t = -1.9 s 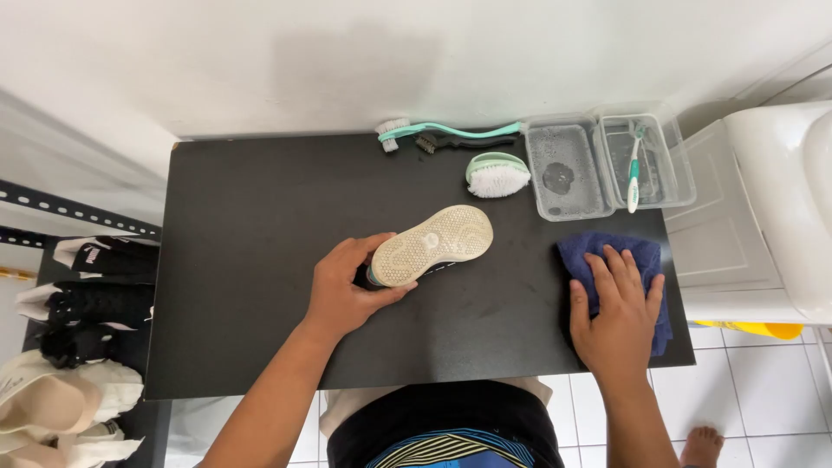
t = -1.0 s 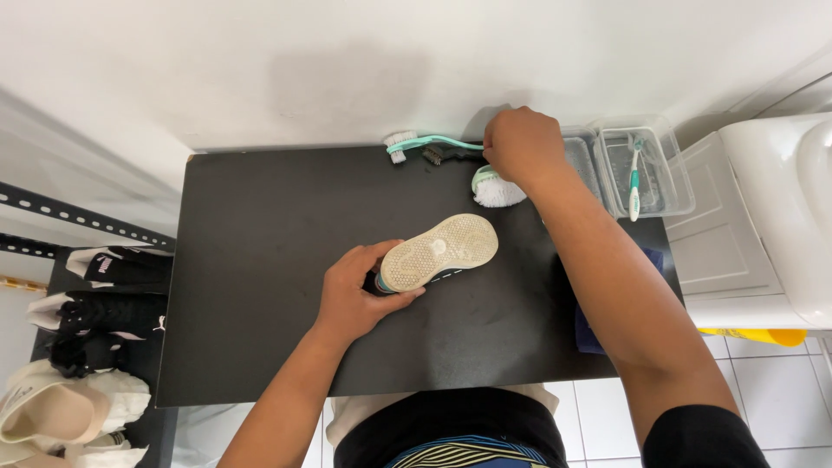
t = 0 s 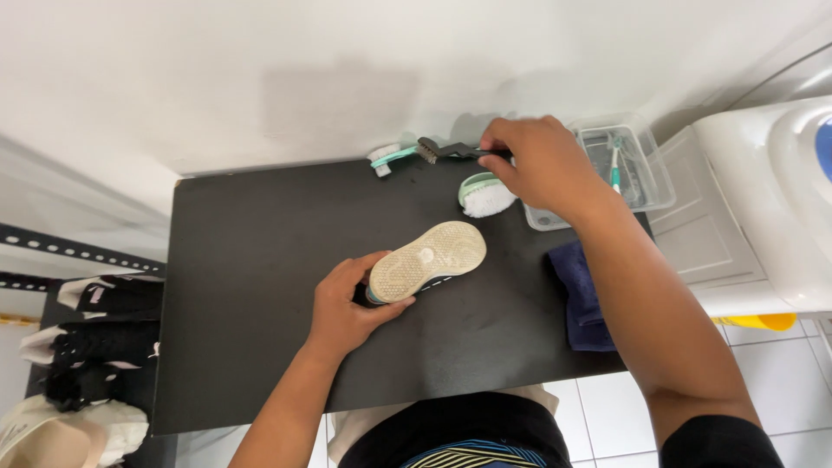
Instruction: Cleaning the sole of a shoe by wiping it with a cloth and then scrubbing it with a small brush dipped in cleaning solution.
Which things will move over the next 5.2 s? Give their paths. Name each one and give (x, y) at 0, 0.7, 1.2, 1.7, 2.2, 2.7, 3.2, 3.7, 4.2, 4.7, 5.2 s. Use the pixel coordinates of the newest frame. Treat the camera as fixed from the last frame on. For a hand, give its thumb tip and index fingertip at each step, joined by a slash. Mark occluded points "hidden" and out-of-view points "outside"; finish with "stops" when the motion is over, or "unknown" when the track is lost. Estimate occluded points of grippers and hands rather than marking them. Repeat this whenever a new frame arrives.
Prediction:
small black brush: (468, 152) (639, 178) (642, 176) (592, 208) (582, 210) (584, 220) (587, 227) (489, 272) (482, 263) (474, 259) (477, 255)
left hand: (410, 299)/(388, 254) (410, 298)/(391, 256) (410, 298)/(391, 255) (413, 298)/(390, 253) (412, 300)/(391, 254) (415, 301)/(390, 256) (416, 308)/(387, 263) (430, 314)/(388, 274) (436, 316)/(398, 282) stops
right hand: (488, 160)/(489, 151) (646, 192)/(643, 188) (653, 191)/(649, 185) (600, 222)/(603, 221) (592, 223)/(594, 223) (607, 225)/(602, 233) (616, 239)/(604, 238) (504, 295)/(499, 268) (493, 290)/(487, 278) (483, 286)/(481, 282) (481, 282)/(486, 287)

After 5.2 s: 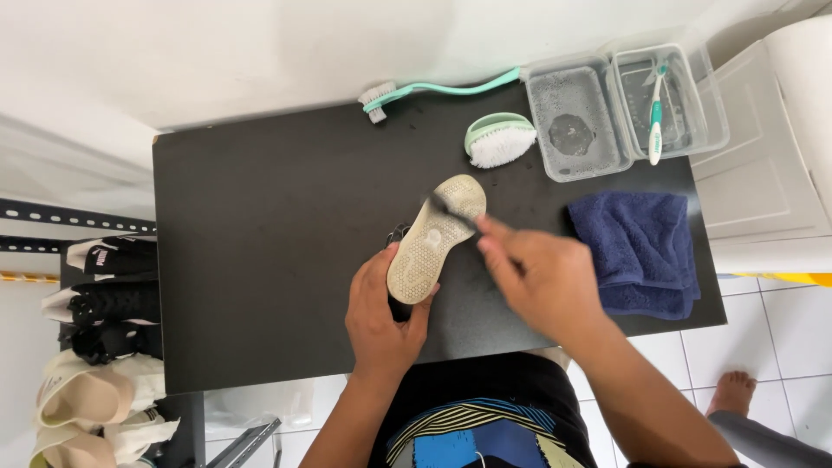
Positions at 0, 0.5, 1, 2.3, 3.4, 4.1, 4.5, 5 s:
small dark shoe with beige sole: (434, 239) (434, 239) (433, 237) (432, 236) (422, 220) stops
small black brush: (473, 225) (494, 205) (511, 230) (449, 303) (406, 267) (423, 240) (412, 281) (421, 279)
left hand: (435, 283)/(393, 250) (434, 284)/(392, 249) (436, 283)/(391, 248) (423, 286)/(390, 247) (406, 266)/(380, 212) stops
right hand: (484, 247)/(490, 252) (507, 227)/(505, 216) (524, 250)/(517, 229) (469, 322)/(460, 297) (421, 289)/(417, 265) (443, 264)/(440, 237) (432, 300)/(425, 272) (438, 306)/(430, 282)

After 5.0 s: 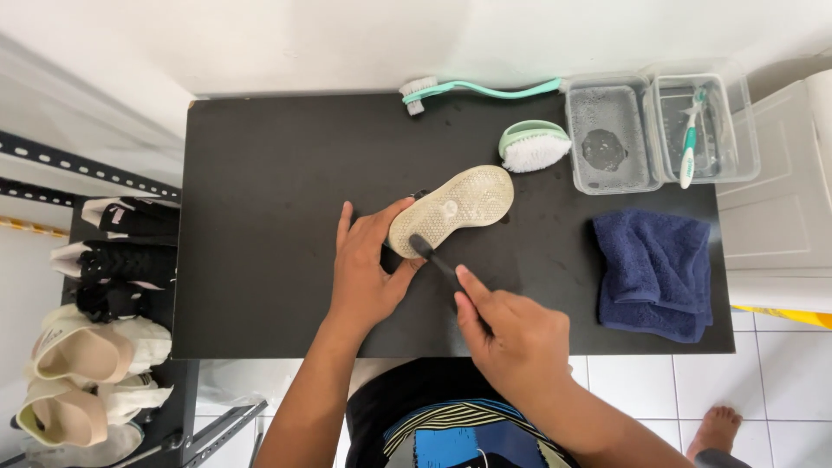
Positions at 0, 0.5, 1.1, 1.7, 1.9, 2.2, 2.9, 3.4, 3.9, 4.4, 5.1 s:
small dark shoe with beige sole: (450, 211) (445, 215) (441, 231) stops
small black brush: (447, 272) (525, 219) (511, 218) (502, 239) (523, 235) (524, 236) (496, 262) (498, 254) (496, 255) (503, 246) (513, 215)
left hand: (434, 255)/(411, 200) (431, 260)/(405, 207) (422, 271)/(403, 220) stops
right hand: (461, 300)/(456, 275) (536, 241)/(533, 220) (512, 240)/(508, 221) (510, 261)/(507, 242) (535, 258)/(534, 239) (536, 259)/(534, 241) (509, 286)/(508, 265) (510, 276)/(510, 259) (507, 276)/(506, 261) (510, 264)/(510, 250) (523, 232)/(519, 221)

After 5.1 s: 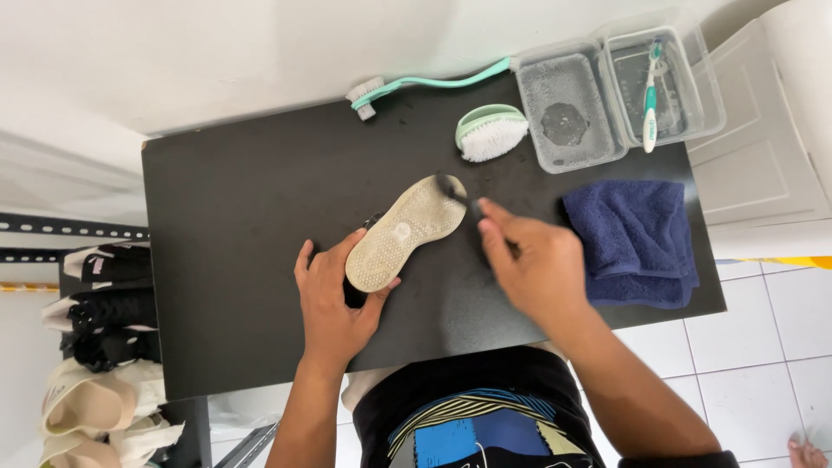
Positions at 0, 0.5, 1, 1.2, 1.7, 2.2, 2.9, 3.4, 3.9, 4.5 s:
small black brush: (474, 208) (464, 202) (466, 212) (467, 208) (434, 238) (489, 195) (496, 212) (494, 219) (491, 225) (471, 248)
right hand: (486, 224)/(482, 213) (471, 215)/(473, 205) (483, 225)/(478, 212) (477, 222)/(480, 210) (446, 257)/(444, 238) (503, 206)/(498, 194) (502, 229)/(498, 212) (500, 233)/(498, 218) (499, 242)/(493, 223) (484, 270)/(482, 251)

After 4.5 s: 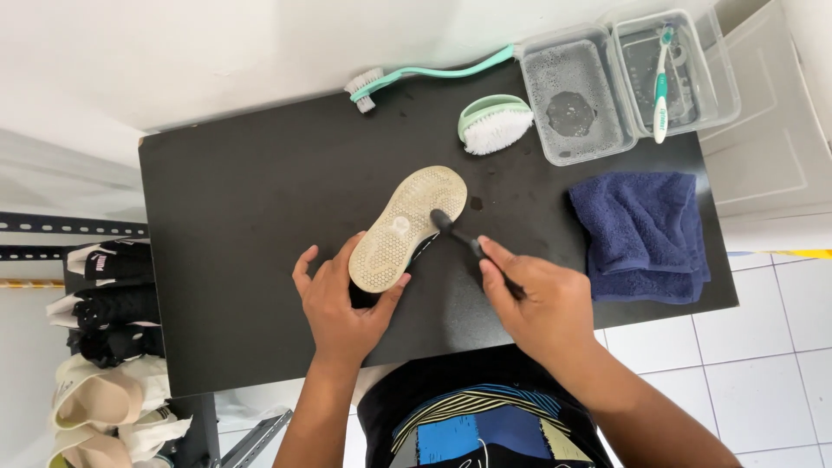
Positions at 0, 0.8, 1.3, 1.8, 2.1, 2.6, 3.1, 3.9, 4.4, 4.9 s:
small black brush: (473, 246) (462, 255) (465, 223) (459, 211) (466, 207) (463, 257) (461, 259) (497, 233) (479, 223) (492, 213)
right hand: (487, 269)/(484, 249) (473, 275)/(470, 256) (475, 238)/(472, 221) (469, 233)/(466, 218) (474, 227)/(474, 210) (480, 277)/(474, 259) (475, 279)/(469, 259) (501, 251)/(497, 234) (489, 239)/(486, 222) (509, 229)/(502, 216)

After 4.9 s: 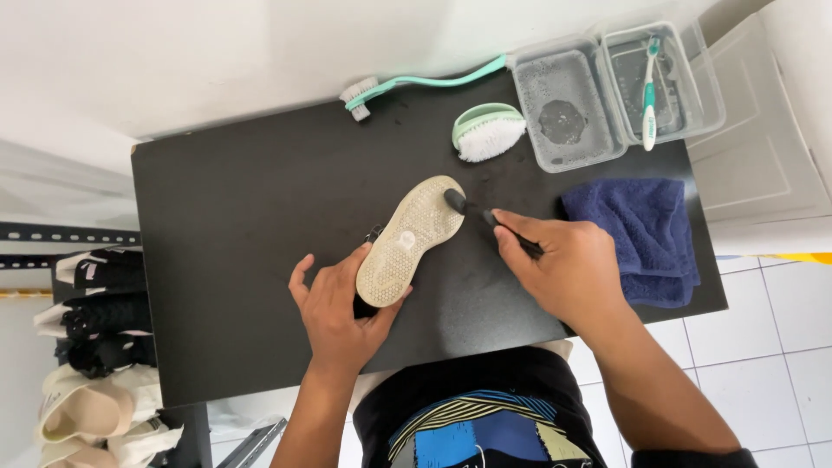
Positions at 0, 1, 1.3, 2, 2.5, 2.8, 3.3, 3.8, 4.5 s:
small black brush: (489, 218) (499, 211) (496, 209) (495, 214) (467, 248) (458, 245) (477, 228) (488, 226) (480, 225)
left hand: (407, 285)/(367, 248) (408, 286)/(368, 248) (409, 285)/(367, 247) (407, 285)/(385, 239) (428, 272)/(390, 231) stops
right hand: (505, 234)/(499, 222) (508, 221)/(507, 211) (503, 219)/(504, 209) (506, 225)/(496, 211) (474, 260)/(471, 242) (466, 260)/(460, 241) (481, 245)/(475, 224) (496, 243)/(491, 220) (485, 241)/(480, 218)

